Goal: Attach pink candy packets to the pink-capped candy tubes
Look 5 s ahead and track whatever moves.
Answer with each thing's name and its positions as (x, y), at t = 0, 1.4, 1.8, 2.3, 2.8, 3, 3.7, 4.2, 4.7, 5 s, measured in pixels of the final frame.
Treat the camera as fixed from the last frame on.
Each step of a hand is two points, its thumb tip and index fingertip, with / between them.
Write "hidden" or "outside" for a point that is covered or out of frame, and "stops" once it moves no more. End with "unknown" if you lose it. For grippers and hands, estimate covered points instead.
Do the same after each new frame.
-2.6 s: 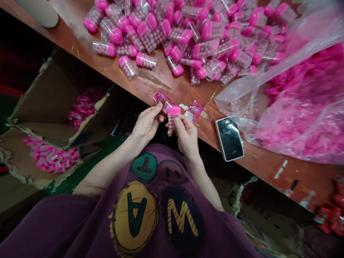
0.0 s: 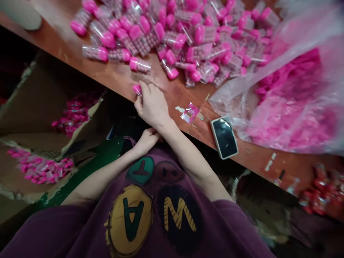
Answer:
pink printed candy packet: (190, 113) (175, 127) (172, 124) (171, 122) (171, 127) (171, 127) (169, 122) (165, 121) (167, 122) (165, 120)
pink-capped candy tube: (140, 90) (197, 130) (192, 125) (194, 123) (192, 128) (191, 127) (179, 137) (177, 138) (179, 136) (175, 137)
left hand: (165, 131)/(163, 137) (178, 130)/(172, 131) (177, 123)/(169, 129) (176, 120)/(168, 127) (177, 121)/(170, 129) (175, 121)/(169, 129) (169, 116)/(165, 125) (165, 115)/(162, 123) (167, 117)/(165, 122) (172, 120)/(171, 127)
right hand: (143, 97)/(139, 83) (180, 130)/(187, 128) (179, 123)/(182, 123) (185, 120)/(187, 120) (178, 126)/(185, 122) (180, 126)/(186, 121) (180, 134)/(178, 133) (182, 137)/(173, 129) (179, 138)/(182, 130) (174, 140)/(179, 130)

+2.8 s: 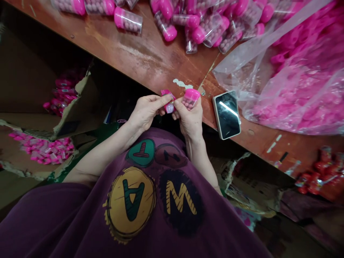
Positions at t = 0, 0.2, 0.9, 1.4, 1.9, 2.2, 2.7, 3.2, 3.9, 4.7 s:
pink printed candy packet: (168, 101) (167, 102) (165, 95) (161, 95) (164, 96) (160, 94) (166, 96) (165, 100) (166, 103) hidden
pink-capped candy tube: (190, 100) (189, 98) (176, 112) (174, 114) (177, 111) (172, 113) (172, 110) (169, 107) (166, 108) hidden
left hand: (174, 92)/(165, 102) (171, 92)/(164, 102) (165, 86)/(160, 98) (160, 86)/(157, 96) (162, 88)/(161, 96) (168, 92)/(167, 101) (173, 95)/(175, 108) (175, 104)/(174, 110) (174, 100)/(170, 112) (108, 71)/(112, 69)
right hand: (174, 97)/(184, 94) (176, 97)/(185, 93) (176, 106)/(175, 108) (179, 111)/(170, 104) (175, 112)/(180, 105) (169, 114)/(176, 105) (167, 115)/(178, 101) (169, 112)/(172, 100) (167, 115)/(173, 102) (149, 115)/(146, 111)

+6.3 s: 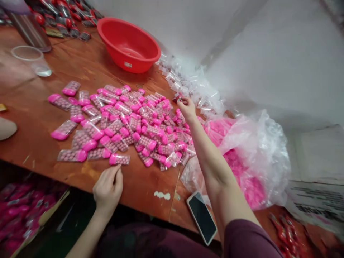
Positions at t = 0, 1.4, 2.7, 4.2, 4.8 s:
stack of pink candy packets: hidden (140, 210) (129, 200) (149, 207) (155, 190)
left hand: (119, 169)/(122, 164) (142, 223)/(141, 208) (133, 218)/(129, 205) (148, 214)/(151, 200) (152, 195)/(155, 190)

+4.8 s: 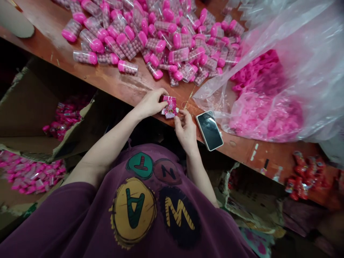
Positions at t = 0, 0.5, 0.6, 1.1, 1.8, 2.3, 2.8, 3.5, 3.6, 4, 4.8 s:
pink printed candy packet: hidden hidden (166, 108) (126, 101) (145, 112) (164, 123) (163, 124) (163, 126) (162, 124) (159, 122) (153, 111)
pink-capped candy tube: (127, 67) (127, 67) (127, 67) (125, 66) (164, 117) (176, 130) (175, 133) (177, 130) (176, 129) (175, 129) (174, 123)
left hand: (165, 104)/(168, 99) (166, 107)/(160, 118) (170, 109)/(162, 121) (133, 99)/(130, 107) (148, 110)/(147, 120) (166, 124)/(162, 130) (169, 121)/(161, 130) (166, 122)/(159, 130) (166, 123)/(161, 131) (162, 120)/(156, 127) (155, 107)/(150, 116)

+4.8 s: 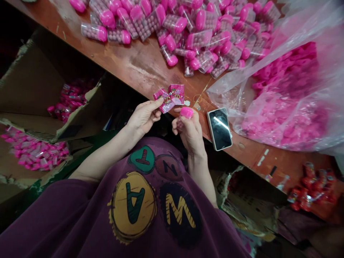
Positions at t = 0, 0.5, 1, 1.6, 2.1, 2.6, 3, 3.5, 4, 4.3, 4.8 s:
stack of pink candy packets: (177, 93) (177, 93) (177, 93) (177, 93) (177, 93) (177, 93) (176, 94) (180, 90) stops
pink printed candy packet: (164, 100) (166, 103) (167, 103) (169, 109) (166, 112) (139, 102) hidden hidden hidden hidden hidden
pink-capped candy tube: (185, 116) (177, 118) (173, 119) (171, 118) (167, 116) (140, 103) hidden hidden hidden hidden hidden
pink printed candy packet: hidden hidden hidden hidden hidden hidden hidden (171, 89) (174, 77) (165, 69) (170, 72)
pink-capped candy tube: (184, 53) (184, 53) (184, 53) (184, 53) (184, 53) (184, 53) (184, 53) (184, 53) (184, 53) (187, 52) (196, 84)
left hand: (166, 97)/(159, 106) (169, 98)/(163, 111) (174, 105)/(169, 111) (178, 110)/(171, 120) (175, 118)/(169, 125) (143, 106)/(144, 109) (164, 103)/(165, 102) (181, 95)/(170, 111) (181, 79)/(172, 93) (168, 73)/(162, 82) (170, 71)/(163, 80)
right hand: (181, 112)/(182, 111) (174, 117)/(177, 109) (168, 119)/(176, 109) (166, 122)/(175, 107) (172, 121)/(175, 110) (171, 119)/(166, 110) (178, 105)/(175, 96) (180, 109)/(179, 99) (182, 85)/(183, 79) (191, 60)/(193, 51) (205, 75)/(199, 74)

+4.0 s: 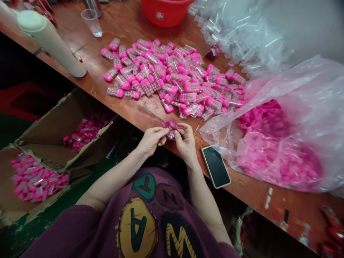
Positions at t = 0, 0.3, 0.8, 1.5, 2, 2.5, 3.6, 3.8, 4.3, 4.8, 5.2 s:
pink printed candy packet: (168, 127) (161, 120) (165, 123) (170, 135) (170, 136) (171, 136) (169, 138) (170, 140) (126, 107) (116, 103) (116, 103)
pink-capped candy tube: (179, 105) (179, 105) (185, 131) (182, 153) (182, 148) (179, 148) (170, 143) (170, 141) (126, 107) (116, 103) (116, 103)
pink-capped candy tube: (167, 105) (167, 105) (167, 105) (167, 105) (167, 105) (167, 105) (167, 105) (167, 105) (167, 105) (192, 116) (187, 135)
left hand: (173, 128)/(167, 136) (164, 121)/(159, 126) (165, 121)/(160, 127) (170, 132)/(168, 137) (170, 133)/(168, 137) (173, 134)/(170, 142) (175, 144)/(171, 151) (175, 146)/(171, 154) (133, 108)/(144, 117) (170, 137)/(174, 132) (175, 142)/(178, 142)
right hand: (175, 129)/(176, 124) (182, 110)/(183, 104) (190, 126)/(187, 122) (186, 152)/(181, 142) (183, 147)/(181, 136) (174, 151)/(182, 140) (173, 146)/(175, 140) (174, 145)/(174, 139) (173, 115)/(172, 111) (196, 116)/(193, 111) (182, 135)/(185, 129)

